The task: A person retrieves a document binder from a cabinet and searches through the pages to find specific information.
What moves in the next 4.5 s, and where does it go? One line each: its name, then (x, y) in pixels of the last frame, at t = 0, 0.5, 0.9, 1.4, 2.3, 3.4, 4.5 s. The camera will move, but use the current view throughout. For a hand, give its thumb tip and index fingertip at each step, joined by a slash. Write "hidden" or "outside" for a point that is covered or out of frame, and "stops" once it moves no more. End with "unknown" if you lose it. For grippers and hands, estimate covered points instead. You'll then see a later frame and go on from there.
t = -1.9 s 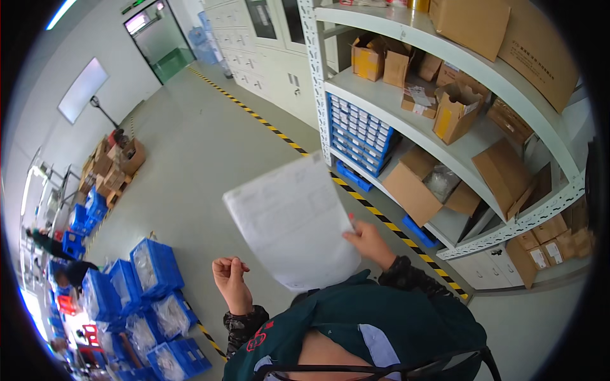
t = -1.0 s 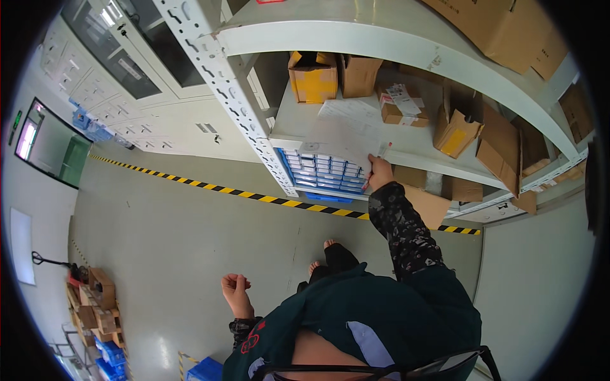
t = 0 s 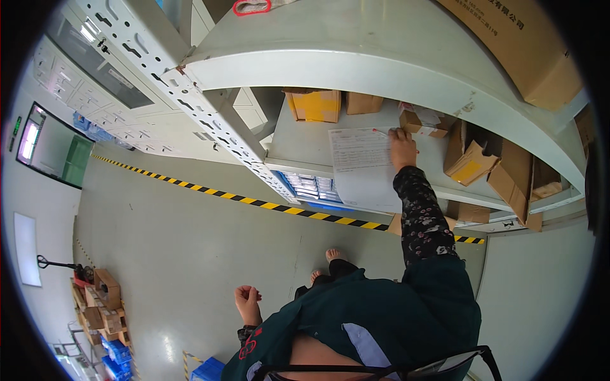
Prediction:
white printed paper sheet with red pen: (366, 169) (373, 170) (321, 193) hidden hidden hidden hidden
glass-paned cabinet door with lock: (142, 62) (142, 62) (142, 62) (142, 62) (180, 1) (154, 11) (152, 38)
glass-paned cabinet door without lock: (100, 62) (100, 62) (100, 62) (100, 62) (100, 62) (103, 48) (56, 132)
left hand: (252, 288)/(249, 289) (259, 277)/(257, 278) (257, 295)/(258, 300) (241, 310)/(241, 312) (183, 251)/(184, 254) (144, 49)/(142, 39) (71, 160)/(57, 167)
right hand: (394, 143)/(393, 132) (405, 153)/(407, 136) (352, 176)/(346, 157) (86, 287)/(70, 281) (113, 32)/(118, 25) (108, 143)/(126, 123) (125, 126)/(119, 114)

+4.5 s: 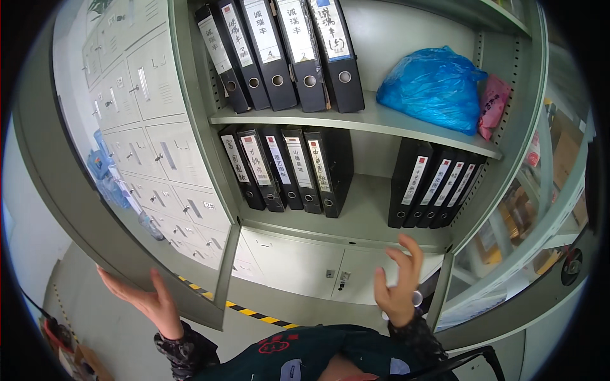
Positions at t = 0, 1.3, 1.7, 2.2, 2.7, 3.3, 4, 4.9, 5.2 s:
glass-paned cabinet door without lock: (110, 176) (105, 163) (105, 163) (105, 163) (105, 163) (105, 163) (105, 163) hidden hidden
black lever-arch binder labeled 2: (303, 55) (303, 55) (303, 55) (303, 44) (297, 48) (276, 61) (221, 65) (275, 102) (294, 183)
black lever-arch binder labeled 5: (336, 52) (336, 52) (336, 52) (338, 38) (347, 38) (334, 39) (340, 50) (340, 50) hidden
left hand: (145, 271)/(101, 268) (256, 106)/(250, 86) (296, 93)/(291, 72) (315, 86)/(286, 60) (302, 95)/(278, 62) (283, 121)/(266, 94) (273, 207)/(248, 182) (264, 199)/(262, 182) (278, 258)/(284, 243)
right hand: (382, 271)/(389, 251) (316, 107)/(323, 78) (314, 112)/(317, 88) (344, 101)/(368, 67) (345, 101)/(373, 68) (338, 88)/(357, 64) (291, 102)/(286, 82) (352, 136)/(359, 115) (327, 307)/(387, 262)

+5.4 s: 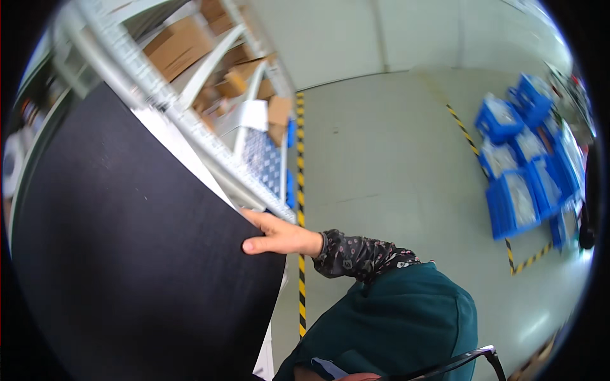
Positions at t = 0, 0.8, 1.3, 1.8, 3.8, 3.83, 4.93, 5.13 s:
black lever-arch binder labeled 2: (143, 252) (483, 178) (519, 198) (520, 203) (511, 193) (511, 193) (526, 199) (526, 199)
left hand: (225, 286)/(212, 278) (424, 185)/(423, 180) (492, 179)/(487, 187) (501, 191)/(497, 188) (480, 158)/(477, 155) (481, 159)/(477, 156) (514, 196)/(511, 196) (514, 197)/(511, 197)
right hand: (241, 250)/(220, 216) (504, 209)/(493, 208) (520, 230)/(514, 234) (516, 231)/(516, 234) (518, 230)/(516, 234) (518, 230)/(516, 234) (512, 206)/(518, 198) (512, 207)/(520, 200)

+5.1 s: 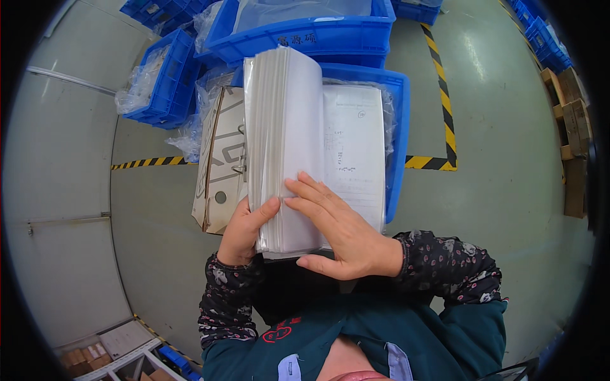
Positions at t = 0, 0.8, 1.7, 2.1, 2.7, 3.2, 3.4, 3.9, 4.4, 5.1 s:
black lever-arch binder labeled 2: (300, 160) (300, 158) (303, 158) (301, 159) (297, 162) (301, 160) (298, 158) (297, 159) (285, 163) (298, 168)
left hand: (275, 201)/(280, 185) (285, 211)/(282, 189) (296, 217)/(289, 189) (285, 209)/(283, 189) (299, 215)/(290, 184) (276, 216)/(265, 187) (276, 217)/(266, 187) (290, 228)/(279, 191) (205, 220)/(206, 192) (227, 212)/(224, 184)
right hand: (303, 261)/(290, 200) (373, 179)/(399, 147) (312, 276)/(303, 207) (327, 253)/(329, 187) (335, 220)/(353, 173) (283, 246)/(313, 173) (285, 244)/(312, 171) (284, 256)/(302, 178) (354, 247)/(332, 225) (359, 264)/(345, 241)

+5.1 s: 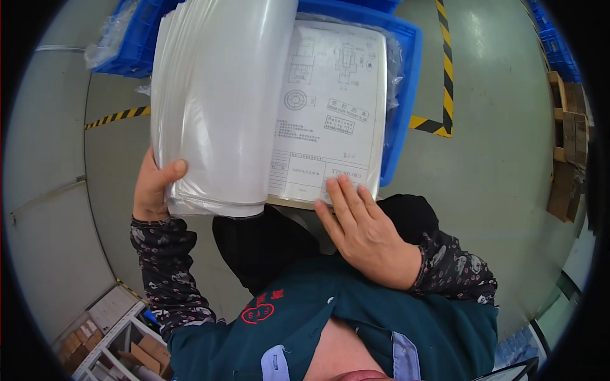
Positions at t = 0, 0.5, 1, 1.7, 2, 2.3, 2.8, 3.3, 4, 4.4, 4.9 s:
black lever-arch binder labeled 2: (274, 110) (280, 113) (281, 103) (286, 104) (283, 100) (273, 105) (274, 101) (272, 105) (273, 105) (269, 102) (265, 105)
left hand: (184, 163)/(187, 130) (191, 162)/(191, 129) (192, 163)/(195, 133) (199, 166)/(200, 134) (210, 164)/(207, 129) (270, 164)/(255, 116) (335, 244)/(364, 202) (338, 234)/(352, 190) (316, 205)/(300, 161) (312, 196)/(302, 163) (157, 162)/(168, 167)
right hand: (342, 231)/(327, 202) (341, 248)/(332, 225) (337, 241)/(332, 228) (338, 240)/(336, 230) (333, 236)/(327, 204) (359, 172)/(346, 131) (394, 135)/(364, 128) (369, 152)/(365, 130) (365, 164)/(369, 131) (362, 158)/(364, 129) (378, 144)/(367, 128)

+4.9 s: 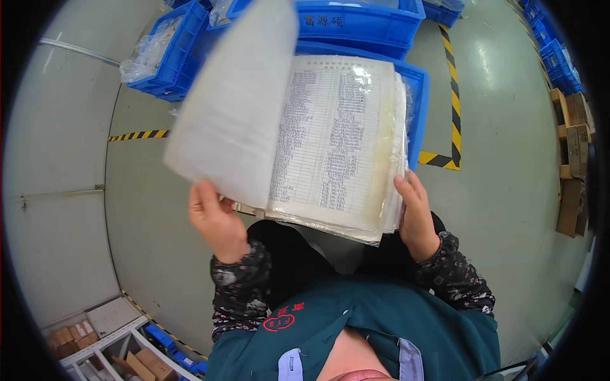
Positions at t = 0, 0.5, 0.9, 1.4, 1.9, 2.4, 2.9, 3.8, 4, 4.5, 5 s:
black lever-arch binder labeled 2: (307, 143) (299, 141) (296, 138) (304, 140) (303, 138) (304, 139) (304, 138) (296, 139) stops
left hand: (206, 183)/(216, 189) (191, 196)/(174, 194) (299, 212)/(270, 166) (305, 220)/(275, 171) stops
right hand: (396, 177)/(386, 164) (380, 189)/(384, 166) unknown

